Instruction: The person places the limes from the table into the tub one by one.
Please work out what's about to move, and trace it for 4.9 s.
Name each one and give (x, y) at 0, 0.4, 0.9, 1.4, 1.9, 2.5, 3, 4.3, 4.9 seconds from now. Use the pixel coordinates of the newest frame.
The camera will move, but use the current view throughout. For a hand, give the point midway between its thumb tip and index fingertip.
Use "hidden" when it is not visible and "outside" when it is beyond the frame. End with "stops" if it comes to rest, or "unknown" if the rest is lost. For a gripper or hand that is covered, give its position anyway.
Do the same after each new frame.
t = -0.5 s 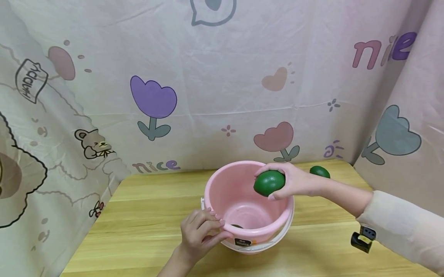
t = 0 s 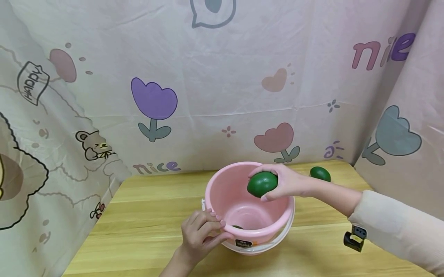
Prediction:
green lime: (263, 185) (259, 184) (259, 207) stops
right hand: (253, 189) (248, 189) (248, 182) (249, 180) (253, 176) (260, 170) (265, 168) (279, 164) (285, 162)

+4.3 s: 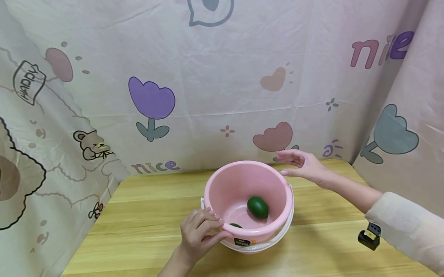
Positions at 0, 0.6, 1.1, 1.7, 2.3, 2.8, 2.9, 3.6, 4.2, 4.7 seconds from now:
right hand: (278, 164) (283, 161) (290, 157) (297, 150) (307, 145) (311, 144) (312, 144) (316, 152) (315, 160) (313, 166)

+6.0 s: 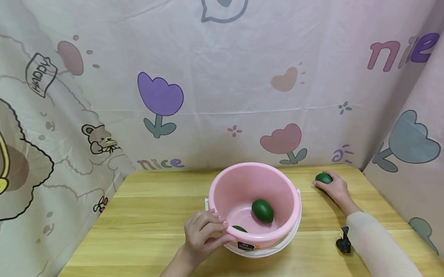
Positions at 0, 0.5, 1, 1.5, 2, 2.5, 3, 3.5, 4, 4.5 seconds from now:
green lime: (324, 180) (324, 186) (324, 189) (321, 195) (318, 201) (317, 205) (315, 209) stops
right hand: (318, 178) (317, 182) (316, 187) (312, 193) (309, 200) (308, 204) (306, 209) (305, 213) stops

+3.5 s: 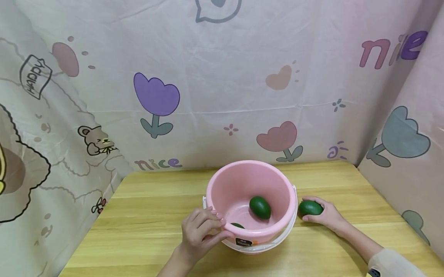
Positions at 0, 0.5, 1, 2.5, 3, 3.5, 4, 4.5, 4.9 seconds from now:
green lime: (310, 209) (310, 210) (310, 208) (314, 193) (315, 190) (318, 183) (321, 177) (318, 172) (316, 168)
right hand: (302, 209) (302, 210) (301, 209) (303, 194) (305, 189) (307, 183) (309, 177) (306, 173) (303, 169)

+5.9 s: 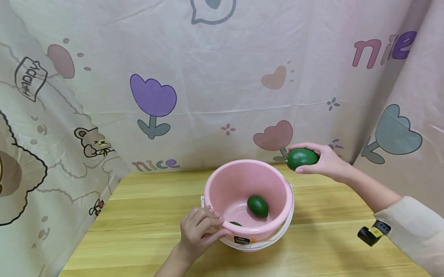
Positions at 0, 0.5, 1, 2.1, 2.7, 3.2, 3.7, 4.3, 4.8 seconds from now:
green lime: (302, 159) (292, 158) (282, 161) (262, 165) (249, 167) (240, 214) stops
right hand: (290, 160) (280, 159) (270, 163) (249, 168) (236, 170) (234, 165) (235, 166) (242, 165) (249, 165)

